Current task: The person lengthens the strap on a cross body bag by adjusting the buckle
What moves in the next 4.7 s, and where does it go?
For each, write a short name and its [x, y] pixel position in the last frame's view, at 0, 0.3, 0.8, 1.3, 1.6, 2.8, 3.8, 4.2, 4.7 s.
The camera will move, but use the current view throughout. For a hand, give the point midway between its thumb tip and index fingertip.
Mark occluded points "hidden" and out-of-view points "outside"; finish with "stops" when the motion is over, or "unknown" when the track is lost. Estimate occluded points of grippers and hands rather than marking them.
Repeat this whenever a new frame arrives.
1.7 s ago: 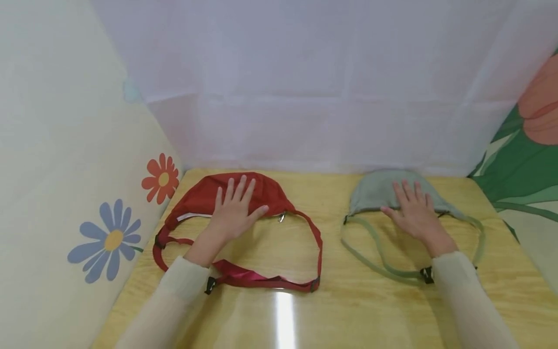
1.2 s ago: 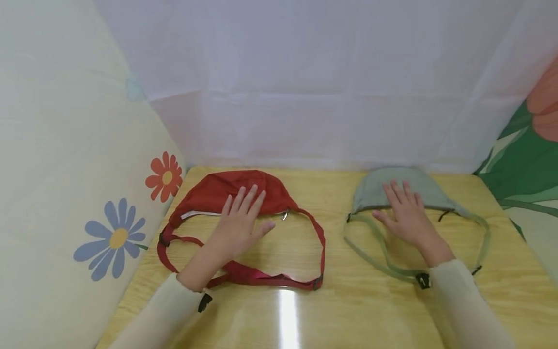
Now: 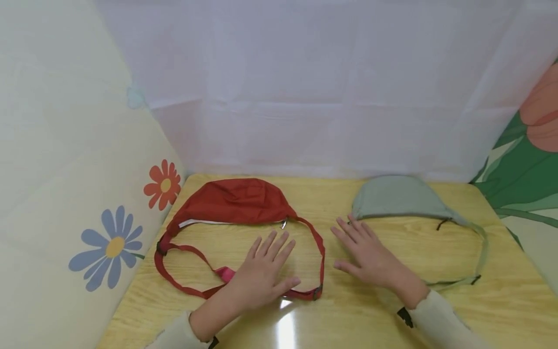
left hand: [279, 257] [284, 270] [286, 285] [286, 291] [278, 294] [274, 250] [268, 236] [266, 238] [263, 236]
right hand: [315, 243] [309, 253] [305, 264] [302, 274] [301, 277] [296, 241] [284, 233] [283, 234] [283, 229]

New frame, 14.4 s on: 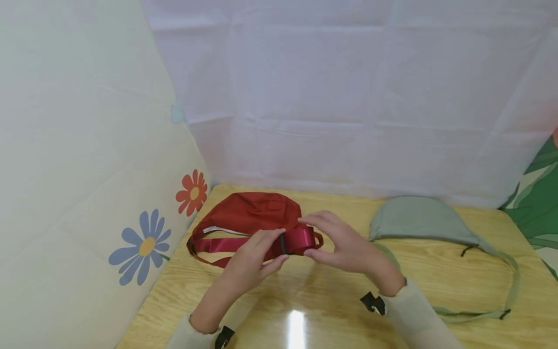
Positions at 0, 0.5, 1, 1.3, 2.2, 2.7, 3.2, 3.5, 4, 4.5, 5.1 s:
left hand: [270, 242] [270, 245] [257, 248] [256, 247] [255, 248] [245, 250] [240, 249] [239, 249] [234, 245] [230, 234] [226, 230]
right hand: [283, 237] [281, 242] [288, 239] [287, 238] [271, 244] [273, 244] [274, 240] [276, 239] [274, 232] [272, 211] [288, 210]

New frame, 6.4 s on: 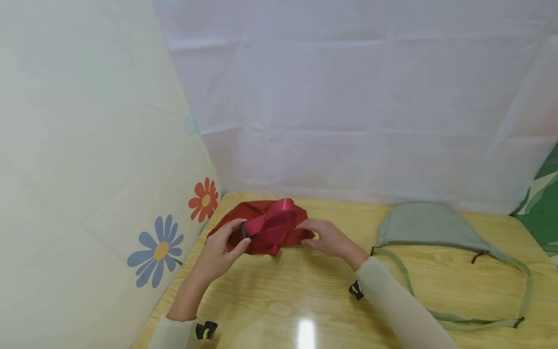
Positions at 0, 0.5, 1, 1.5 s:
left hand: [231, 231] [228, 231] [226, 233] [214, 234]
right hand: [280, 234] [286, 229] [294, 224] [307, 217]

